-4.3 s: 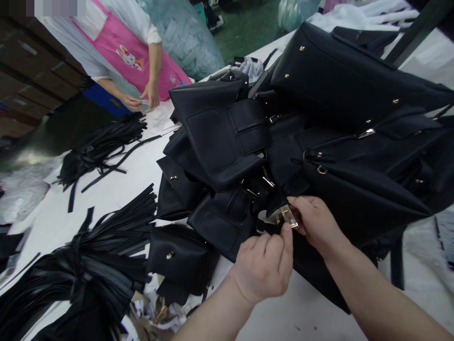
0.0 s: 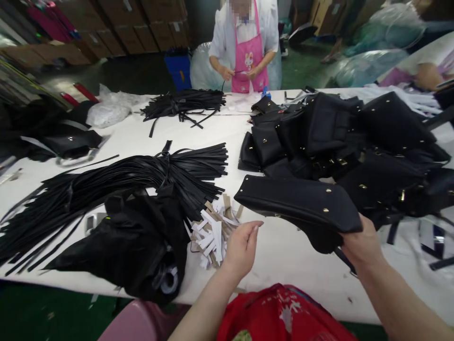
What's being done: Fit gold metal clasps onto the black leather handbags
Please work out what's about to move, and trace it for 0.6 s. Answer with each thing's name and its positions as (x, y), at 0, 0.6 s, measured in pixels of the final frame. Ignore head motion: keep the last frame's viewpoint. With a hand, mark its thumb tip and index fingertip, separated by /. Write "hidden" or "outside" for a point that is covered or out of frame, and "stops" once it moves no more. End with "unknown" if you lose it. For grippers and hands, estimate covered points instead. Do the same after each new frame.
small black leather handbag: (302, 208) (369, 291)
left hand: (255, 228)/(263, 225) (322, 289)/(313, 279)
right hand: (322, 218)/(330, 205) (396, 288)/(390, 259)

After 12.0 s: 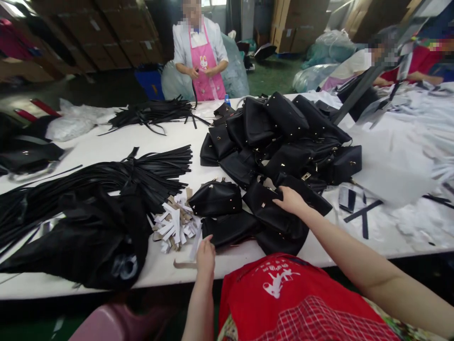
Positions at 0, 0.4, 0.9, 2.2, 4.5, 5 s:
black leather handbag with gold clasp: (275, 213) (277, 215) (289, 206) (304, 206) hidden (324, 242)
small whitish wad of film: hidden hidden hidden (249, 226) (245, 256) (252, 257)
left hand: (208, 238)/(214, 236) (263, 242)/(265, 237) (298, 225)/(292, 222) (259, 222)/(259, 220) (259, 248)/(261, 248) (271, 257)/(267, 262)
right hand: (275, 199)/(277, 189) (272, 208)/(274, 213) (297, 207)/(296, 218) (318, 178)/(309, 182) unknown

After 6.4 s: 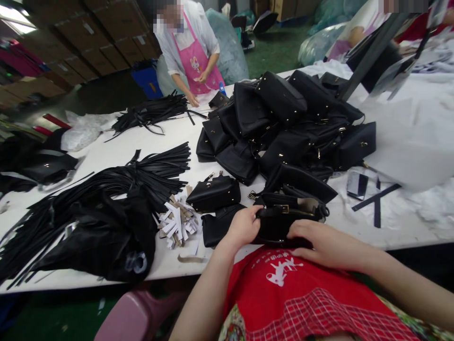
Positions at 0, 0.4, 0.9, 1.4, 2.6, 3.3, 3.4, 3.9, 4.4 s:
black leather handbag with gold clasp: (287, 220) (294, 221) (288, 227) (281, 227) (286, 225) (288, 227) (289, 227) (290, 224) (290, 222)
small whitish wad of film: hidden hidden hidden hidden hidden hidden (268, 262) (264, 247) (265, 248)
left hand: (257, 220)/(264, 209) (271, 255)/(281, 242) (257, 248)/(263, 243) (271, 244)/(277, 267) (281, 254)/(283, 252) (281, 262)/(280, 265) (280, 259)/(278, 261) (280, 245)/(279, 242) (281, 247)/(280, 249)
right hand: (294, 244)/(289, 239) (302, 193)/(305, 199) (290, 228)/(277, 222) (290, 229)/(278, 224) (275, 228)/(292, 256) unknown

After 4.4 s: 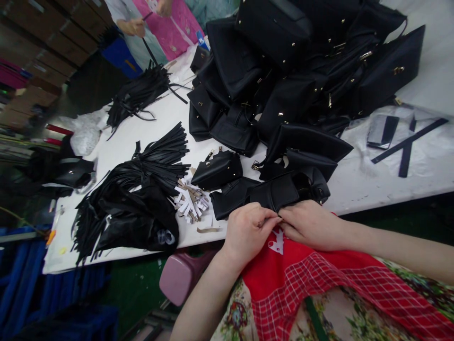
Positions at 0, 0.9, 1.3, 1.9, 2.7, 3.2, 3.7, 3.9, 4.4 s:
small whitish wad of film: (260, 221) (262, 222) (263, 219) (266, 214) hidden hidden (253, 211) (255, 211) (261, 209)
left hand: (277, 218)/(276, 220) (273, 218)/(273, 223) (272, 219)/(273, 224) (270, 211)/(272, 215) (271, 216)/(271, 209) (269, 213)/(270, 214) (270, 209)/(272, 212) (273, 208)/(273, 210) (271, 206)/(271, 213)
right hand: (283, 222)/(285, 226) (278, 229)/(285, 235) (275, 219)/(283, 227) (277, 212)/(287, 227) (278, 219)/(286, 227) (278, 219)/(288, 227) (280, 221)/(289, 231) (280, 219)/(288, 228) (280, 220)/(286, 228)

